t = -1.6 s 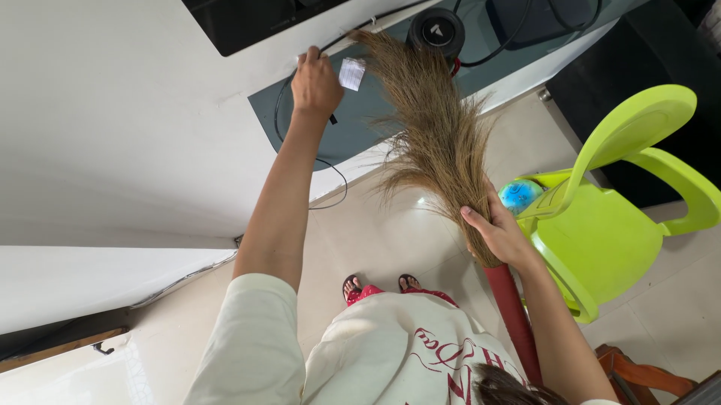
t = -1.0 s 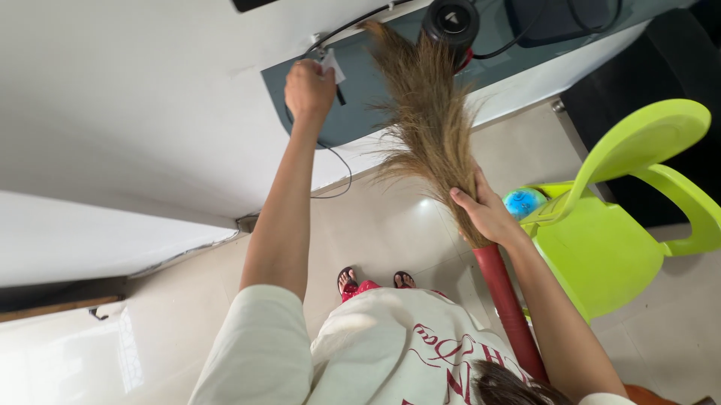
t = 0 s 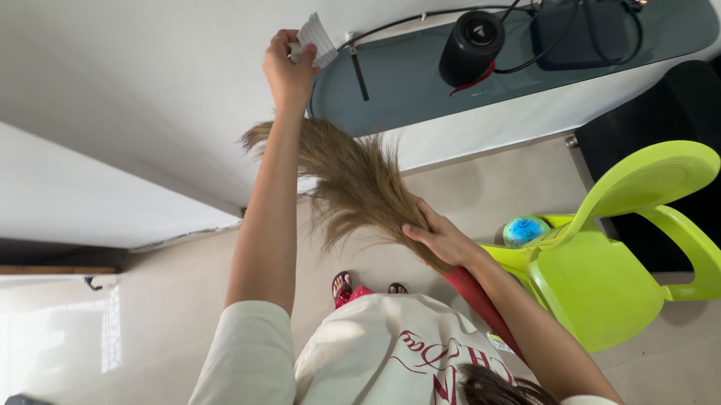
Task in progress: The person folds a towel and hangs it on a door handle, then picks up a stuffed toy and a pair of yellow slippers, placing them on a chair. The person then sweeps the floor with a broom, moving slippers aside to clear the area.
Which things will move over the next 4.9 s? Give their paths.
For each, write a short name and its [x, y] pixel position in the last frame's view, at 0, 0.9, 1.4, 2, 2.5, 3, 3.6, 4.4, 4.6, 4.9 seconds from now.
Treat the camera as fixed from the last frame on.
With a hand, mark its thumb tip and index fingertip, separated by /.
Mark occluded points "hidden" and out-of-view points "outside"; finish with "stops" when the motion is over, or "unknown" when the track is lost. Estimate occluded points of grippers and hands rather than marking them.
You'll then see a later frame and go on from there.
grass broom with red handle: [422, 242] [555, 247] [525, 236] [541, 272] [599, 310] [575, 287] [612, 295] [704, 200] outside outside
black cylindrical speaker: [471, 49] [476, 43] [432, 23] [441, 23] [469, 44] [471, 52] stops
pale lilac paper slip: [318, 40] [382, 60] [382, 60] [382, 60] [382, 60] [382, 60] [371, 68] [381, 72] stops
greenish-white paper slip: [295, 49] [345, 67] stops
left hand: [308, 43]/[303, 39] [491, 57]/[459, 4] [462, 36]/outside [468, 39]/outside [490, 61]/[444, 15] [397, 91]/[380, 31] [415, 81]/[402, 60] [628, 86]/[649, 74] [632, 79]/[651, 65] [636, 72]/[650, 58]
right hand: [410, 222]/[410, 190] [553, 222]/[576, 194] [514, 203]/[539, 172] [508, 240]/[514, 209] [585, 272]/[603, 246] [561, 249]/[576, 219] [607, 261]/[628, 229] [703, 157]/outside outside outside

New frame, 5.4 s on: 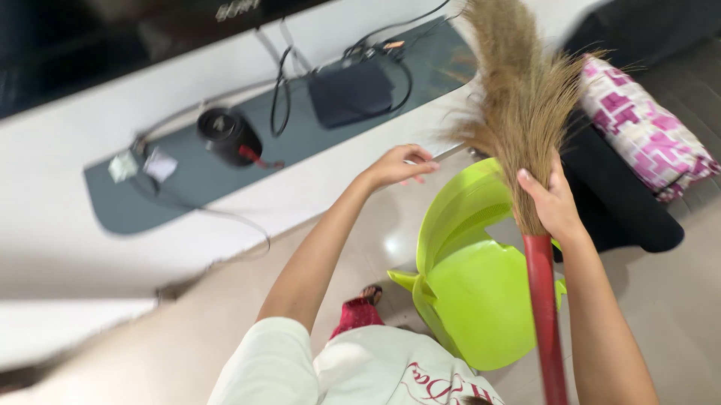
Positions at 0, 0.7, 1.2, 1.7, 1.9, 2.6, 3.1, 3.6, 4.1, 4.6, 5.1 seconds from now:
grass broom with red handle: [534, 225] [351, 352] outside outside outside outside outside outside outside outside outside
left hand: [433, 169]/[431, 162] [237, 327]/[246, 309] outside outside outside outside outside outside outside outside outside
right hand: [520, 175]/[539, 147] [299, 365]/[283, 315] outside outside outside outside outside outside outside outside outside

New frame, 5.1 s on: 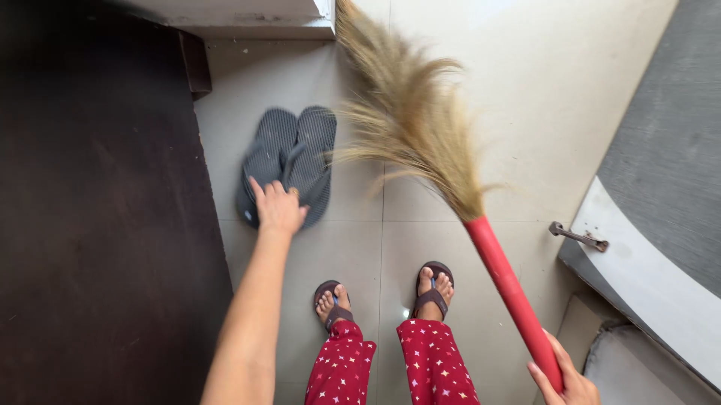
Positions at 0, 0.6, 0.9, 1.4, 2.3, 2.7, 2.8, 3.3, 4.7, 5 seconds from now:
grass broom with red handle: [475, 223] [459, 239] [482, 282] [425, 324] [394, 365] outside outside [397, 359] [441, 297] [435, 307]
pair of dark grey flip-flops: [288, 166] [316, 301] [315, 348] outside outside outside outside outside outside outside
left hand: [302, 203]/[288, 192] [328, 301]/[317, 284] [337, 344]/[320, 323] outside/[293, 396] outside outside outside outside outside outside
right hand: [529, 356]/[547, 320] [550, 378]/[558, 322] outside/[642, 381] outside/[559, 393] outside outside outside outside outside/[629, 399] outside/[579, 357]

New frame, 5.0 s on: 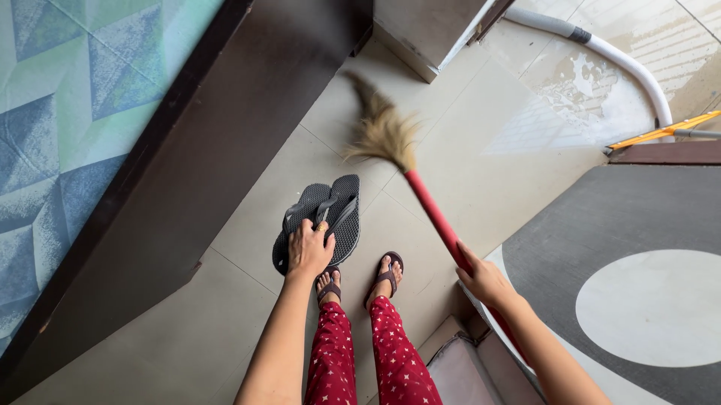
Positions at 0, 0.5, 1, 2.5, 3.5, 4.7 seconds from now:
grass broom with red handle: [420, 189] [422, 156] [443, 149] [477, 208] [710, 45] [628, 31]
pair of dark grey flip-flops: [319, 224] [337, 208] [342, 214] [383, 199] [532, 48] outside
left hand: [332, 236]/[324, 226] [357, 221]/[346, 210] [366, 220]/[355, 211] [435, 205]/[421, 194] [597, 5]/[593, 3] [534, 38]/[526, 36]
right hand: [462, 270]/[463, 239] [452, 235]/[458, 208] [464, 244]/[473, 213] [491, 315]/[503, 295] [644, 140]/[656, 142] [591, 106]/[600, 103]

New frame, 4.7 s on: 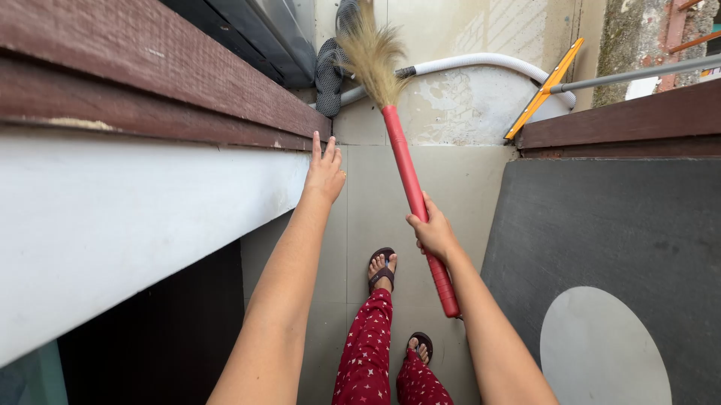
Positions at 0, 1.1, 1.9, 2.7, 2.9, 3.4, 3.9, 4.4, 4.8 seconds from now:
grass broom with red handle: [397, 135] [380, 313] [314, 335] [328, 341] [347, 348] [299, 347] outside [380, 374] outside
left hand: [335, 181]/[330, 179] [278, 373]/[287, 353] outside outside outside outside outside outside outside
right hand: [411, 219]/[424, 196] [414, 398]/[427, 387] [379, 394]/[380, 362] outside/[407, 378] outside/[433, 386] [372, 393]/[375, 371] outside outside outside

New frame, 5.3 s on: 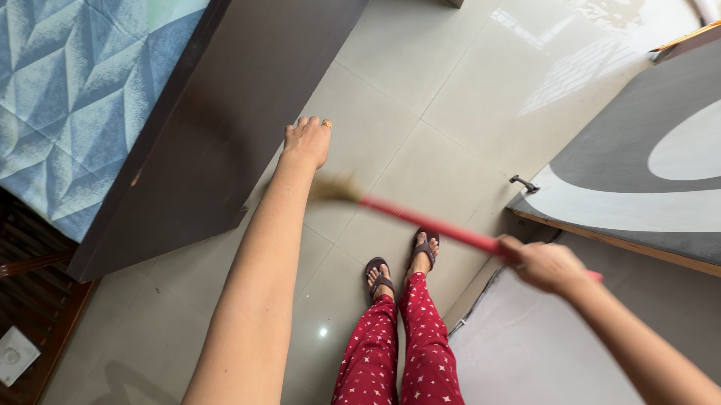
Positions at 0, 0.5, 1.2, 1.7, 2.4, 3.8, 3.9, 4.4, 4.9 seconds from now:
grass broom with red handle: [394, 210] [409, 104] [404, 224] [559, 82] [537, 79] [413, 253] [415, 269] [491, 224] [619, 73]
door with grey and white pattern: [642, 152] [642, 152] [642, 152] [642, 152] [642, 152] outside outside outside outside
left hand: [314, 145]/[323, 127] [286, 158]/[295, 138] [333, 126]/[343, 110] [438, 82]/[450, 74] [497, 42]/[505, 45] [601, 160]/[614, 177] [584, 133]/[598, 152] [519, 27]/[546, 17] outside
right hand: [505, 260]/[505, 244] [449, 175]/[460, 169] [491, 244]/[493, 234] [585, 205]/[597, 197] [498, 148]/[518, 141] [355, 297]/[374, 294] [353, 310]/[370, 309] [402, 246]/[418, 258] [525, 90]/[544, 105]

